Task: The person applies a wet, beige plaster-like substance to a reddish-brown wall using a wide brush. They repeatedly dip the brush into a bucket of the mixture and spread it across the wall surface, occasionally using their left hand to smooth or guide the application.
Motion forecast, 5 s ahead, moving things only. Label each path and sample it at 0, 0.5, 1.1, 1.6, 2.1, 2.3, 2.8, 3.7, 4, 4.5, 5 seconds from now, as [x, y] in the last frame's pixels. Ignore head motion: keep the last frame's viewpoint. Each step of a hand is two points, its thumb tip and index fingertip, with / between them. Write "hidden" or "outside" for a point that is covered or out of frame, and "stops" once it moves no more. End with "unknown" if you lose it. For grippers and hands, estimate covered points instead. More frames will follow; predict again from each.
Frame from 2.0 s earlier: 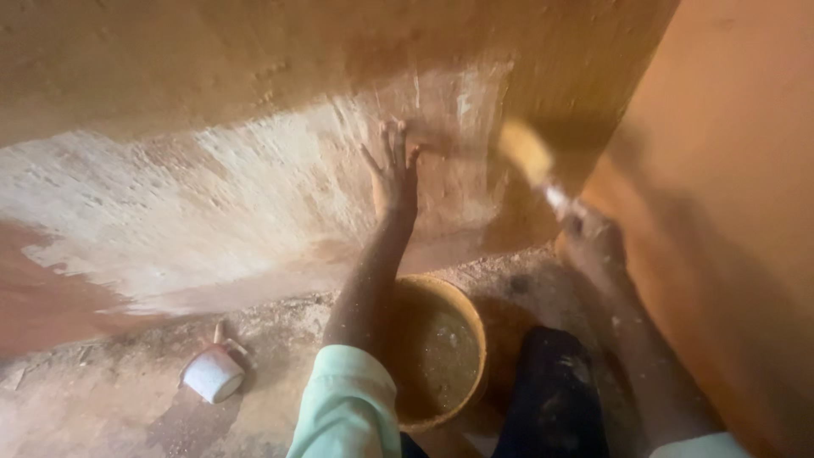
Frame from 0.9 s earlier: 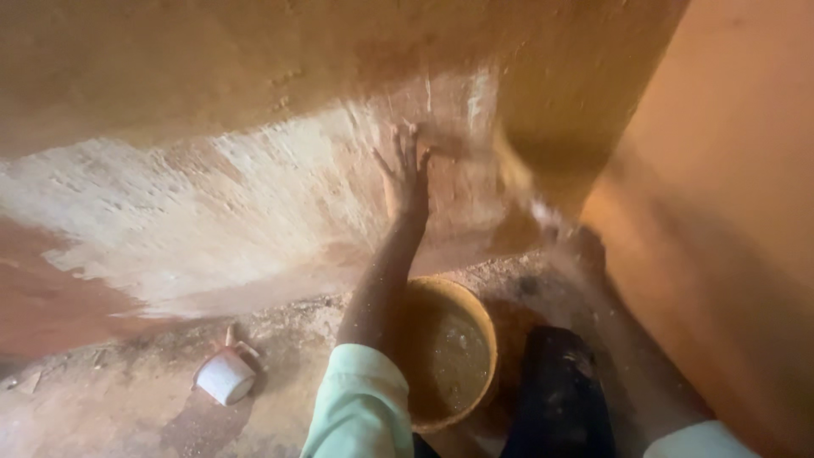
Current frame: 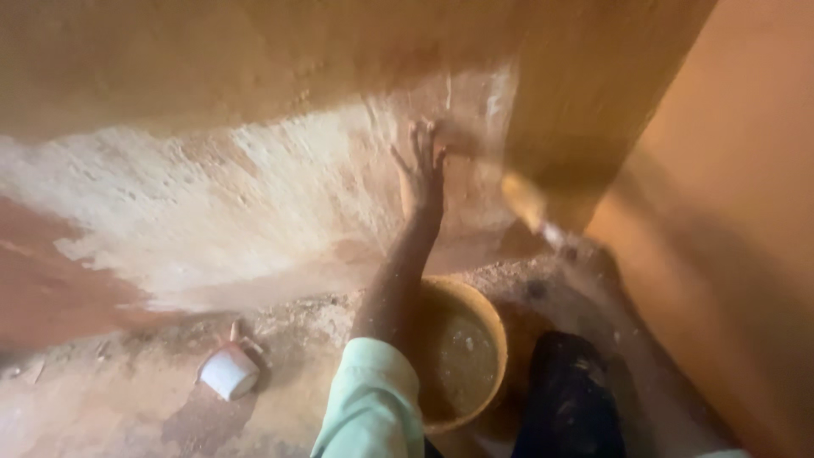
wide paintbrush: [538, 219] [531, 220] [540, 149] [562, 111] [517, 232] [553, 104] [516, 251] [524, 157] [535, 101] [500, 153] [498, 245]
right hand: [561, 238]/[562, 230] [556, 238]/[561, 230] [565, 204]/[569, 197] [585, 168]/[586, 161] [535, 245]/[533, 234] [576, 166]/[575, 162] [532, 255]/[534, 251] [544, 195]/[542, 184] [554, 162]/[551, 156] [524, 195]/[525, 188] [503, 249]/[503, 231]

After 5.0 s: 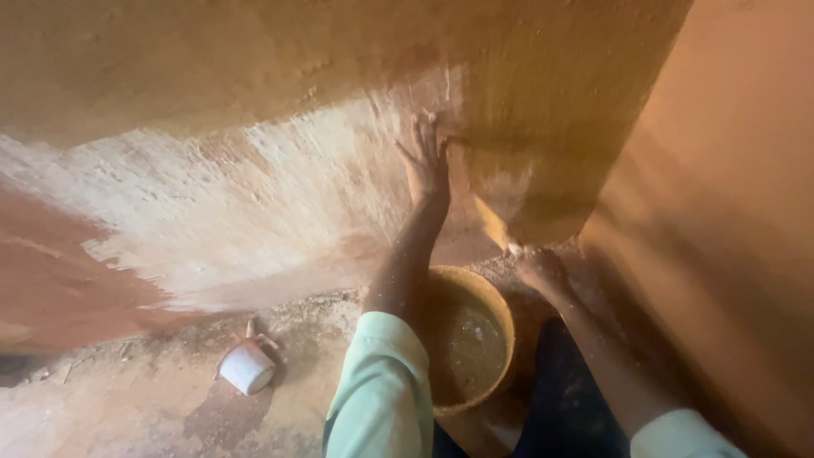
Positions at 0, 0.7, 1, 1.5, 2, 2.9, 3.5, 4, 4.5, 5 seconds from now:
wide paintbrush: [504, 237] [498, 248] [512, 95] [500, 247] [512, 325] [511, 385] [483, 386] [508, 249] [568, 229] [560, 226]
left hand: [437, 178]/[448, 131] [415, 178]/[419, 132] [413, 187]/[417, 138] [416, 183]/[419, 135] [421, 254]/[395, 208] [388, 304]/[375, 290] [371, 313]/[360, 295] [389, 290]/[372, 265] [427, 225]/[417, 181] [391, 209]/[405, 171]
right hand: [509, 240]/[508, 223] [505, 254]/[506, 248] [535, 141]/[535, 133] [511, 260]/[516, 265] [551, 345]/[549, 327] [523, 383]/[525, 380] [511, 385]/[504, 375] [532, 301]/[538, 287] [565, 267]/[570, 250] [545, 260]/[551, 247]

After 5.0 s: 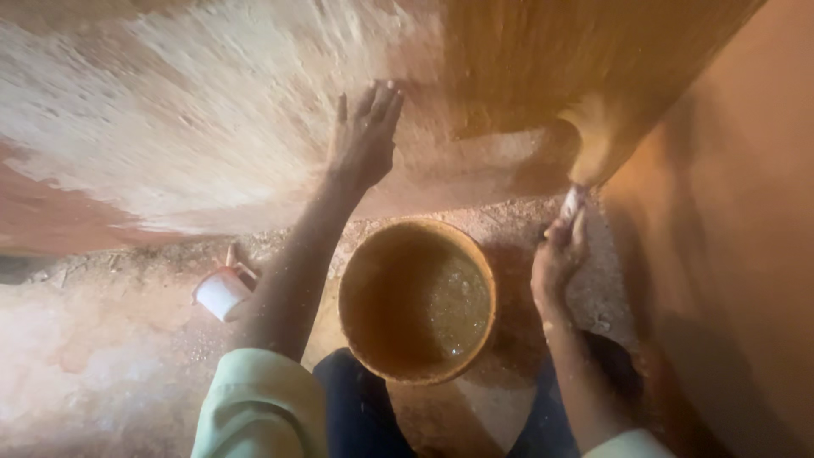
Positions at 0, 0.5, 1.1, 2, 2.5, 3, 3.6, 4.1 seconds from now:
wide paintbrush: [582, 176] [495, 183] [470, 195] [490, 193] [522, 189] [547, 192] [482, 201] [484, 202]
left hand: [378, 136]/[397, 89] [379, 145]/[397, 92] [387, 143]/[401, 89] [398, 144]/[410, 95] [397, 148]/[411, 103] [397, 194]/[398, 142] stops
right hand: [555, 216]/[566, 199] [501, 214]/[501, 195] [491, 228]/[492, 211] [503, 222]/[503, 206] [515, 219]/[518, 210] [535, 211]/[536, 207] [504, 228]/[500, 216] [508, 225]/[503, 220]

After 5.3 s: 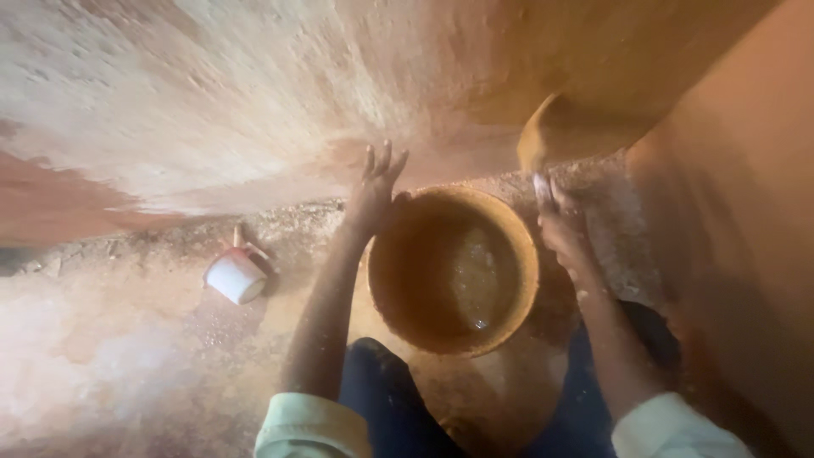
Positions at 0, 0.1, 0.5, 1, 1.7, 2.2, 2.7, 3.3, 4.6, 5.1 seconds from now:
wide paintbrush: [537, 163] [526, 178] [622, 72] [563, 40] outside [518, 151] [516, 113] [613, 210] [496, 278] [433, 332]
left hand: [407, 195]/[405, 149] [408, 195]/[405, 151] [415, 171]/[413, 117] [403, 100]/[411, 16] [411, 97]/[415, 17] [413, 96]/[416, 12] [408, 91]/[416, 8] unknown
right hand: [541, 187]/[543, 175] [537, 205]/[539, 189] [614, 154]/[637, 109] [594, 100]/[599, 53] [622, 46]/outside [534, 177]/[536, 159] [519, 136]/[524, 118] [638, 254]/[627, 257] [531, 305]/[544, 305] [433, 315]/[441, 307]

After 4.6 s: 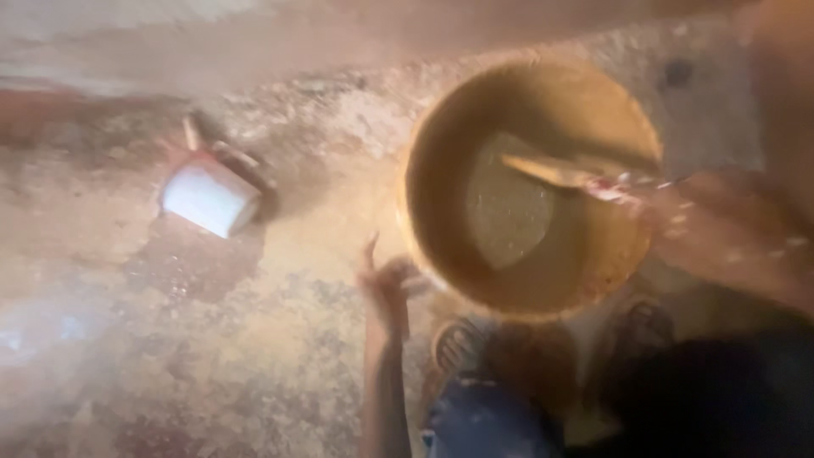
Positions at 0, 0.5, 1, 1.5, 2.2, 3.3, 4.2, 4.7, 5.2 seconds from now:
wide paintbrush: [579, 179] [484, 251] [471, 249] [521, 185] [616, 43] [622, 45] [596, 69] [673, 53] [592, 59]
left hand: [363, 265]/[376, 230] [329, 325]/[337, 273] [314, 276]/[291, 236] [319, 153]/[265, 91] outside [609, 25]/outside outside outside outside
right hand: [636, 209]/[645, 208] [485, 231]/[491, 221] [397, 227]/[398, 218] [623, 207]/[589, 184] [626, 109]/[628, 87] [621, 106]/[625, 84] [606, 123]/[613, 99] [648, 85]/[641, 83] [598, 109]/[607, 80]

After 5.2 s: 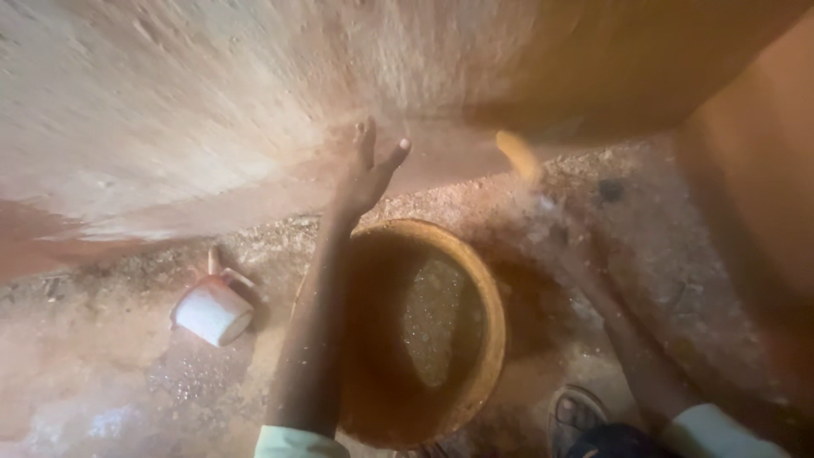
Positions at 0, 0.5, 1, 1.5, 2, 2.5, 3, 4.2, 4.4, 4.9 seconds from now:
wide paintbrush: [534, 182] [520, 201] [588, 94] [544, 125] [516, 207] [517, 165] [590, 82] [533, 130] [542, 110] [546, 105]
left hand: [405, 140]/[367, 116] [422, 148]/[387, 118] [429, 134]/[399, 108] [442, 122]/[410, 98] [441, 125]/[406, 100] [439, 125]/[405, 101] [442, 127]/[411, 102] [439, 120]/[399, 92] [437, 119]/[399, 92] [424, 119]/[389, 101]
right hand: [548, 222]/[552, 197] [536, 215]/[544, 191] [591, 168]/[598, 157] [554, 189]/[570, 158] [526, 226]/[521, 205] [537, 193]/[548, 184] [581, 164]/[607, 127] [546, 187]/[556, 156] [558, 179]/[575, 145] [566, 175]/[576, 144]

